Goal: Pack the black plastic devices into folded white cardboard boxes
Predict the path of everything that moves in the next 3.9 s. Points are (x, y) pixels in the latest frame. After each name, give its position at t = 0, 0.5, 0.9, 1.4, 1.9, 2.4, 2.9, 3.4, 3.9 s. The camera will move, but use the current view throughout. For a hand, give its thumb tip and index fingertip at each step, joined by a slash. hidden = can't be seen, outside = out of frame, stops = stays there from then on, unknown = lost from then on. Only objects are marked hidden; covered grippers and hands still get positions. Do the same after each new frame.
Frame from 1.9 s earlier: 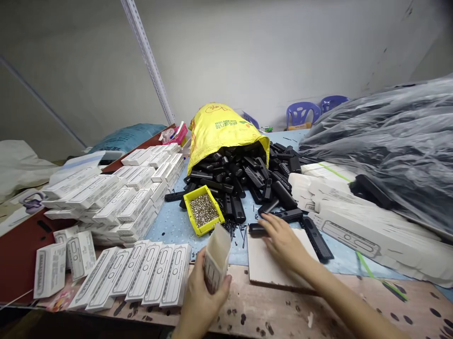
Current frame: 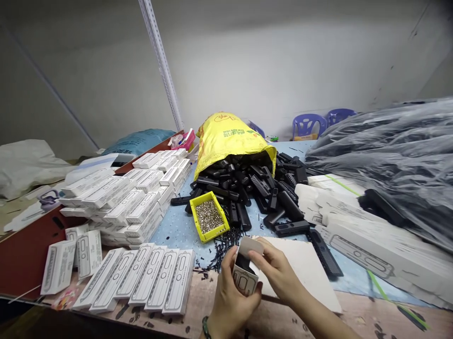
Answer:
white cardboard box: (246, 269) (246, 275) (169, 265) (157, 281) stops
black plastic device: (292, 228) (292, 228) (292, 228) (304, 228) (302, 240) (286, 237) (285, 240) (290, 244) (308, 245)
left hand: (249, 284)/(232, 250) (244, 280)/(240, 258) (189, 259)/(176, 244) (216, 232)/(218, 226) (217, 209)/(217, 210) (255, 243)/(250, 243) (255, 244)/(253, 247) (262, 248)/(262, 254) (260, 251)/(257, 247)
right hand: (247, 250)/(243, 252) (249, 268)/(241, 265) (286, 236)/(272, 226) (305, 232)/(300, 220) (294, 238)/(296, 231) (293, 225)/(296, 222) (291, 228)/(297, 227) (296, 233)/(302, 233) (307, 241)/(315, 236)

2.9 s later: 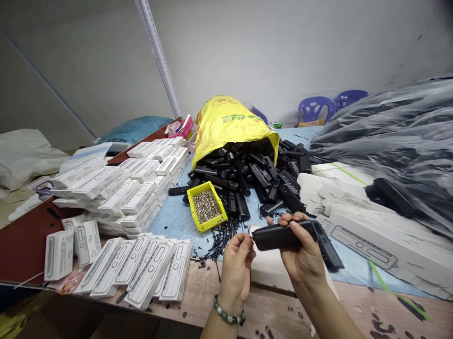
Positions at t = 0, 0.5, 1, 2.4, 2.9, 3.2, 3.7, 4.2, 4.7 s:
white cardboard box: (363, 245) (363, 245) (363, 245) (308, 217) (284, 270) (290, 292) (271, 262) (255, 255) (225, 251)
black plastic device: (283, 235) (289, 240) (309, 243) (278, 233) (278, 233) (278, 233) (278, 233) (269, 222) (263, 214)
left hand: (251, 237)/(250, 239) (259, 241)/(259, 246) (256, 244)/(254, 239) (308, 254)/(287, 224) (312, 295)/(304, 266) (315, 313)/(303, 273) (272, 266)/(257, 239) (244, 272)/(232, 240) (222, 267)/(218, 243)
right hand: (291, 222)/(297, 221) (296, 226)/(303, 227) (308, 236)/(317, 230) (346, 249)/(341, 238) (307, 258)/(296, 242) (290, 253)/(270, 247) (279, 260)/(269, 255) (267, 232)/(258, 227) (260, 219)/(262, 199)

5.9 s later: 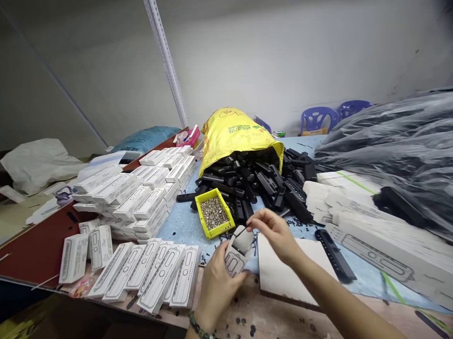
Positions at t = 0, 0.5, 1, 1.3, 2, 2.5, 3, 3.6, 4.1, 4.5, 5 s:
white cardboard box: (238, 252) (244, 255) (248, 258) (242, 264) (171, 268) (171, 274) stops
white cardboard box: (377, 256) (377, 256) (377, 256) (377, 256) (368, 243) (383, 220) (290, 263) (296, 274) (299, 266) (288, 263) (294, 251)
black plastic device: (239, 245) (242, 249) (246, 255) hidden hidden hidden hidden hidden hidden hidden hidden
thin black plastic stick: (241, 231) (250, 241) hidden hidden hidden hidden hidden hidden hidden hidden hidden
left hand: (243, 268)/(227, 242) (248, 270)/(236, 243) (253, 273)/(234, 240) (246, 268)/(238, 249) (188, 254)/(179, 241) (285, 259)/(270, 234) (304, 274)/(306, 252) (310, 297)/(306, 269) (292, 285)/(274, 244) (275, 273)/(260, 239) (270, 271)/(261, 234)
right hand: (255, 218)/(252, 223) (258, 226)/(260, 233) (250, 240)/(245, 224) (246, 260)/(235, 249) (338, 234)/(340, 216) (391, 230)/(386, 223) (305, 262)/(291, 249) (313, 272)/(291, 241) (290, 240)/(275, 241) (283, 262)/(277, 261) (289, 230)/(285, 230)

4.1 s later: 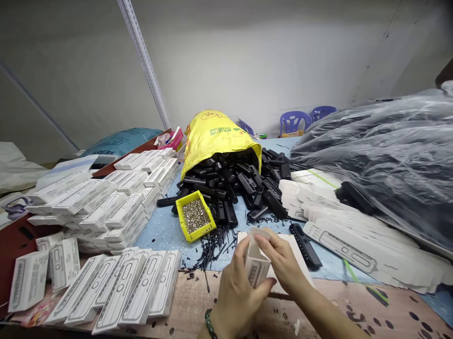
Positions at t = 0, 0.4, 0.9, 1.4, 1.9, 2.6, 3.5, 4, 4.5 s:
white cardboard box: (257, 261) (242, 259) (248, 247) (215, 248) (199, 268) (199, 268) (199, 268) (214, 260) (215, 258)
black plastic device: (275, 204) (275, 204) (275, 204) (272, 191) (273, 196) (266, 238) (266, 243) (270, 251) (242, 232)
left hand: (263, 279)/(248, 242) (249, 270)/(233, 239) (243, 269)/(235, 234) (214, 234)/(209, 224) (201, 209)/(201, 209) (235, 249)/(231, 248) (240, 249)/(239, 252) (218, 275)/(210, 249) (220, 273)/(215, 244)
right hand: (259, 237)/(248, 239) (252, 259)/(248, 258) (262, 228)/(260, 228) (274, 207)/(270, 198) (277, 212)/(275, 195) (270, 225)/(273, 223) (270, 229)/(275, 229) (268, 250)/(274, 243) (247, 218)/(256, 206)

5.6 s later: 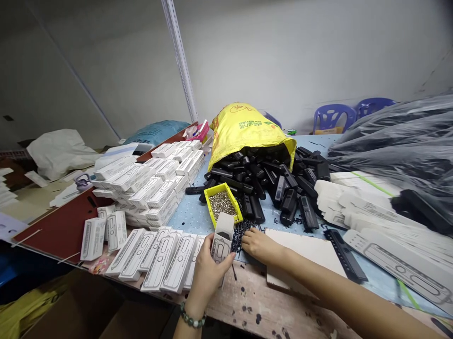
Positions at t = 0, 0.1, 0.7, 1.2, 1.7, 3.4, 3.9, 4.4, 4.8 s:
white cardboard box: (222, 240) (223, 240) (227, 244) (261, 242) (278, 246) (197, 245) hidden hidden hidden
black plastic device: (257, 208) (257, 208) (257, 208) (257, 208) (257, 208) (258, 206) (289, 223) (297, 231) (302, 225)
thin black plastic stick: hidden hidden (248, 245) (259, 230) hidden hidden hidden hidden hidden
left hand: (231, 252)/(218, 236) (231, 252)/(219, 236) (236, 259)/(224, 241) (260, 262)/(251, 241) (271, 267)/(256, 229) (208, 244)/(202, 230) (233, 204)/(230, 205) (231, 200)/(230, 202) (256, 223)/(250, 221)
right hand: (245, 248)/(248, 250) (245, 246)/(247, 249) (255, 229)/(254, 231) (265, 226)/(263, 226) (267, 233)/(261, 223) (260, 215)/(260, 200) (281, 220)/(282, 217) (287, 223)/(288, 223) (307, 212)/(306, 205)

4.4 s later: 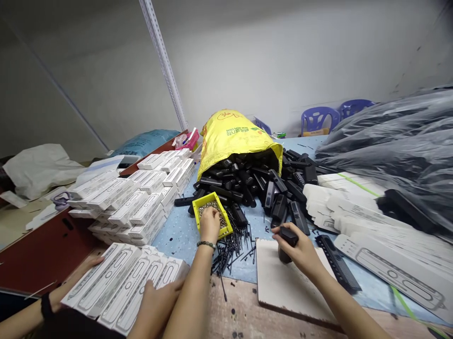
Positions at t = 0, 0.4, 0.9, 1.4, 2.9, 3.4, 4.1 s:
black plastic device: (286, 243) (288, 238) (295, 244) (300, 250) (317, 255) (317, 263) (322, 267)
left hand: (220, 211)/(219, 213) (243, 238)/(238, 235) (261, 255)/(256, 252) (265, 256)/(262, 258) (303, 277)/(294, 251) (289, 275)/(290, 282) (293, 282)/(297, 287)
right hand: (275, 235)/(277, 233) (293, 223)/(292, 215) (303, 227)/(300, 220) (306, 238)/(311, 237) (321, 237)/(323, 238) (316, 244)/(321, 244) (329, 244)/(327, 246)

